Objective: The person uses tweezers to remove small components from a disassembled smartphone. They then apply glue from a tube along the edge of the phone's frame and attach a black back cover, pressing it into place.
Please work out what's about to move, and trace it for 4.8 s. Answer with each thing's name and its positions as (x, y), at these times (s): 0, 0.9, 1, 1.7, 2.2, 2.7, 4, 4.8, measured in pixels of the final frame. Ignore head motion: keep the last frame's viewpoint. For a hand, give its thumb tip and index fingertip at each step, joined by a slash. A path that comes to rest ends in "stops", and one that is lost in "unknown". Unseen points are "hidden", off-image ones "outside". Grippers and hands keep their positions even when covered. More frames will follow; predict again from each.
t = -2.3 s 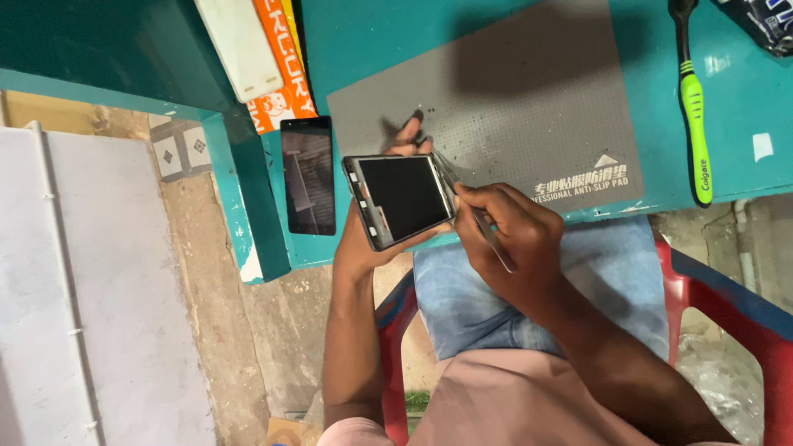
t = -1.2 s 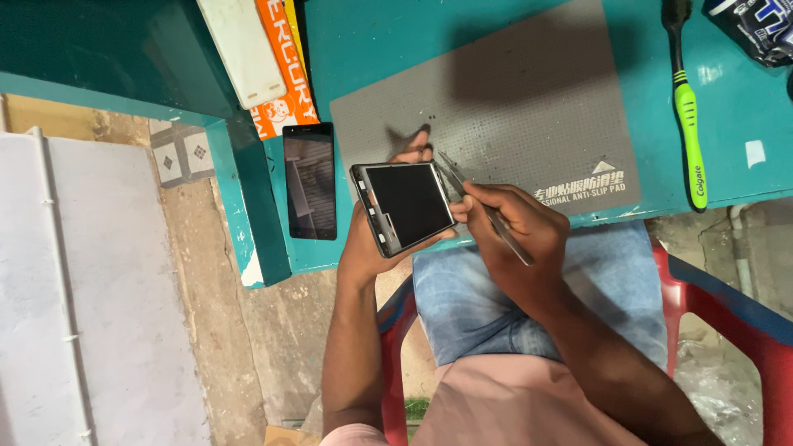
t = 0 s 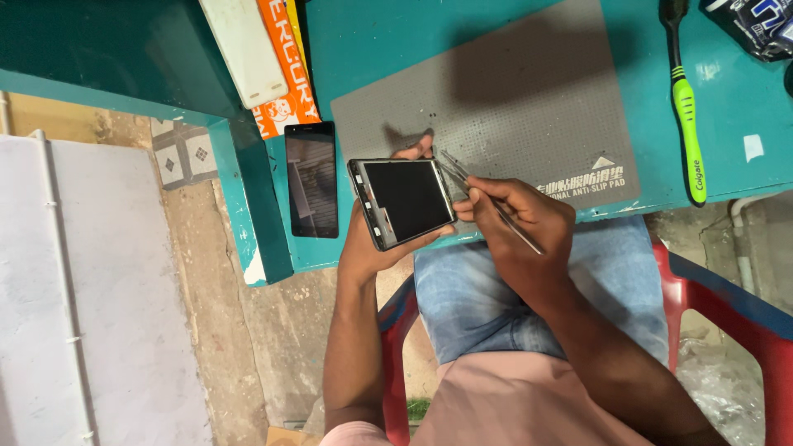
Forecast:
metal tweezers: (491, 203) (493, 205) (492, 204) (492, 203) (490, 201) (496, 194) (488, 267) (490, 250)
right hand: (478, 195)/(471, 180) (477, 193)/(471, 180) (476, 195)/(472, 180) (474, 193)/(469, 180) (476, 195)/(470, 178) (477, 189)/(469, 175) (466, 251)/(472, 235) (474, 242)/(476, 223)

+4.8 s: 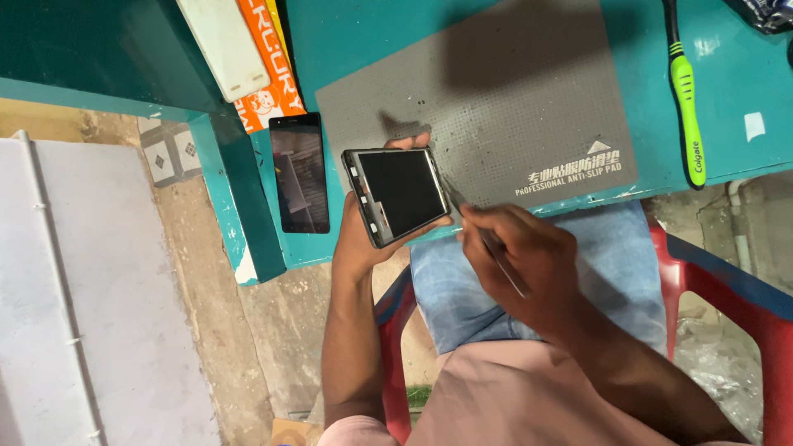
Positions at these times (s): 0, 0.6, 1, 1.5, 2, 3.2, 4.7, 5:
disassembled smartphone: (396, 196) (397, 194) (397, 192) (399, 194) (397, 198) (420, 225) (436, 219) (433, 222)
metal tweezers: (484, 238) (474, 212) (478, 210) (474, 213) (480, 195) (494, 232) (466, 216) (486, 222)
left hand: (450, 224)/(410, 142) (450, 223)/(411, 144) (449, 222)/(409, 141) (449, 225)/(411, 143) (449, 229)/(420, 156) (438, 208)/(408, 166) (465, 299)/(423, 182) (460, 303)/(415, 193)
right hand: (467, 230)/(469, 211) (458, 202)/(461, 189) (461, 202)/(465, 188) (459, 204)/(464, 190) (462, 191)/(457, 169) (478, 238)/(478, 207) (451, 229)/(452, 195) (469, 213)/(471, 180)

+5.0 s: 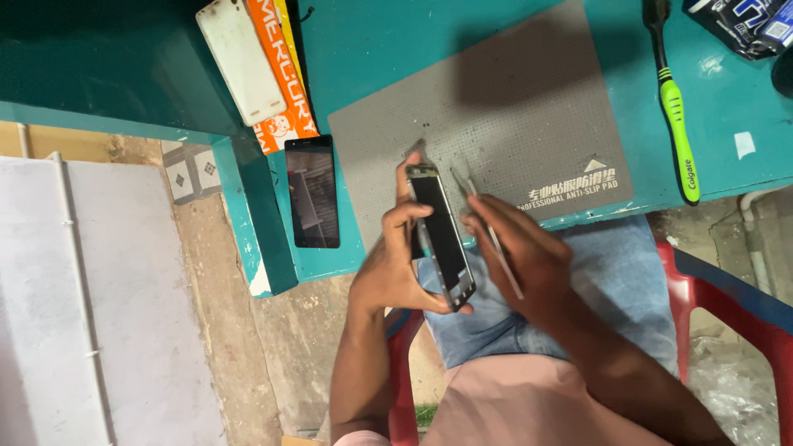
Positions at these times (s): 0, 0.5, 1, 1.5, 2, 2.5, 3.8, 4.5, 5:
metal tweezers: (491, 235) (519, 172) (497, 159) (489, 174) (487, 171) (447, 138) (461, 128) (475, 116) (468, 120)
right hand: (475, 226)/(476, 196) (482, 180)/(488, 154) (462, 171)/(475, 151) (459, 183)/(465, 169) (456, 180)/(464, 161) (437, 166)/(439, 150) (436, 166)/(442, 145) (443, 161)/(449, 143) (440, 162)/(449, 147)

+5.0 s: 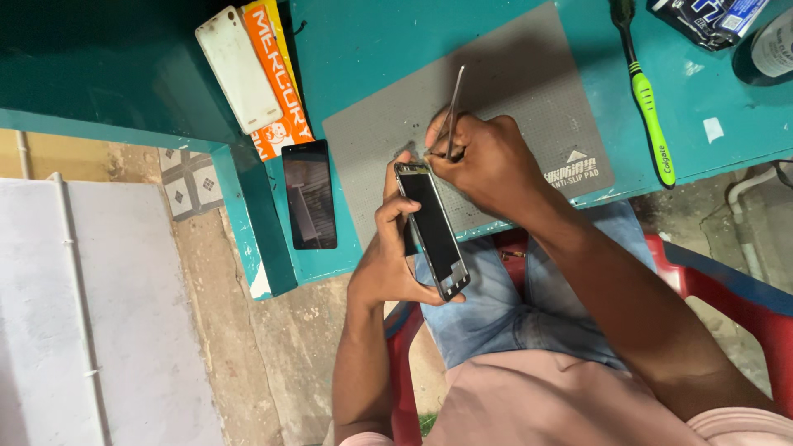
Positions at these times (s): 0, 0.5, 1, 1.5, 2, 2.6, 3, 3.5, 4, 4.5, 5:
disassembled smartphone: (431, 230) (432, 230) (432, 228) (432, 230) (433, 229) (422, 226) (394, 236) (395, 258) (394, 277) (379, 278) (367, 282)
metal tweezers: (452, 115) (451, 109) (445, 109) (447, 120) (480, 119) (490, 142) (473, 179) (447, 189) stops
green and black toothbrush: (642, 89) (642, 89) (642, 89) (642, 89) (642, 89) (642, 89) (642, 89) (644, 80) (516, 232) (540, 252) (525, 255)
left hand: (462, 304)/(413, 201) (462, 303)/(412, 202) (461, 302)/(412, 201) (462, 303)/(415, 201) (461, 301)/(415, 198) (448, 306)/(397, 190) (374, 202)/(392, 167) (376, 244)/(396, 192) (344, 357)/(413, 188) (341, 365)/(392, 191) (327, 370)/(384, 191)
right hand: (429, 156)/(436, 142) (431, 158)/(434, 144) (426, 154)/(431, 139) (434, 162)/(435, 148) (429, 160)/(437, 150) (433, 149)/(440, 133) (496, 152)/(465, 106) (638, 93)/(641, 69) (487, 218)/(460, 186) (515, 236)/(479, 213) (498, 240)/(461, 217)

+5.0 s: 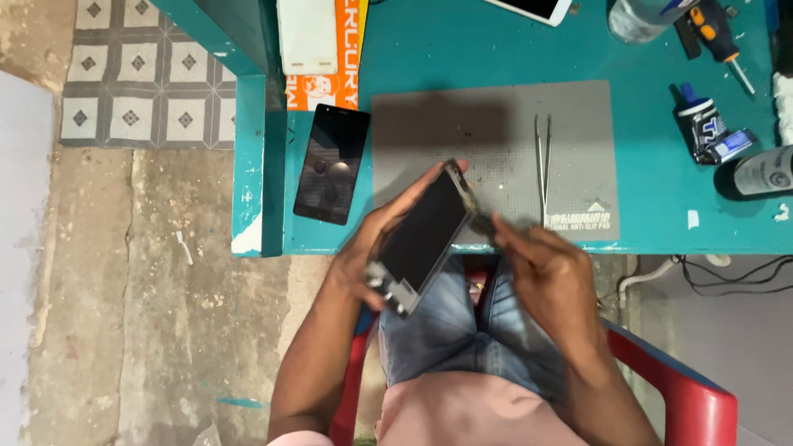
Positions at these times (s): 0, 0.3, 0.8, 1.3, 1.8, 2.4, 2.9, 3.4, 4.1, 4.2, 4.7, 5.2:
disassembled smartphone: (421, 238) (416, 240) (411, 235) (426, 245) (438, 248) (434, 247) (420, 233) (404, 234) (401, 247) (406, 252) (393, 248) (394, 241)
green and black toothbrush: (537, 256) (540, 238) (529, 248) (542, 269) (517, 218) (533, 208) (556, 238) (584, 241) (631, 157) (641, 157) stops
left hand: (373, 313)/(444, 164) (356, 309)/(442, 166) (385, 225)/(431, 156) (375, 317)/(454, 167) (396, 321)/(454, 176) (391, 318)/(453, 173) (375, 307)/(440, 160) (394, 186)/(442, 158) (398, 240)/(440, 173) (411, 225)/(448, 176) (304, 309)/(439, 181) (306, 279)/(433, 164)
right hand: (512, 241)/(495, 211) (521, 231)/(509, 194) (511, 237)/(497, 202) (512, 247)/(502, 218) (491, 201)/(483, 164) (508, 187)/(500, 152) (530, 225)/(511, 191) (568, 232)/(555, 195) (632, 182)/(617, 137) (640, 175)/(624, 132) (637, 172)/(626, 134) (636, 162)/(625, 135)

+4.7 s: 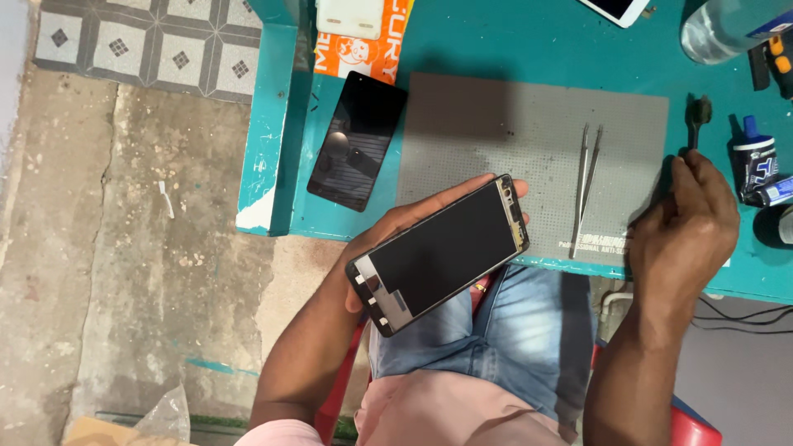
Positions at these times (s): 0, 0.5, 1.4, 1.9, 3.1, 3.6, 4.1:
disassembled smartphone: (439, 254) (437, 245) (443, 243) (490, 227) (498, 221) (509, 229) (502, 227)
green and black toothbrush: (690, 183) (691, 189) (691, 184) (693, 175) (716, 201) stops
glue tube with blue cap: (757, 166) (757, 166) (757, 166) (757, 166) (780, 156) (741, 151) outside
left hand: (341, 315)/(490, 182) (337, 275)/(488, 163) (346, 288)/(491, 160) (482, 319)/(481, 153) (510, 291)/(493, 166) (514, 304)/(498, 174) (514, 300)/(486, 160)
right hand: (679, 202)/(679, 162) (683, 192)/(681, 163) (683, 191)/(678, 163) (663, 181)/(688, 155) (749, 192)/(771, 171) (753, 184)/(757, 161) outside

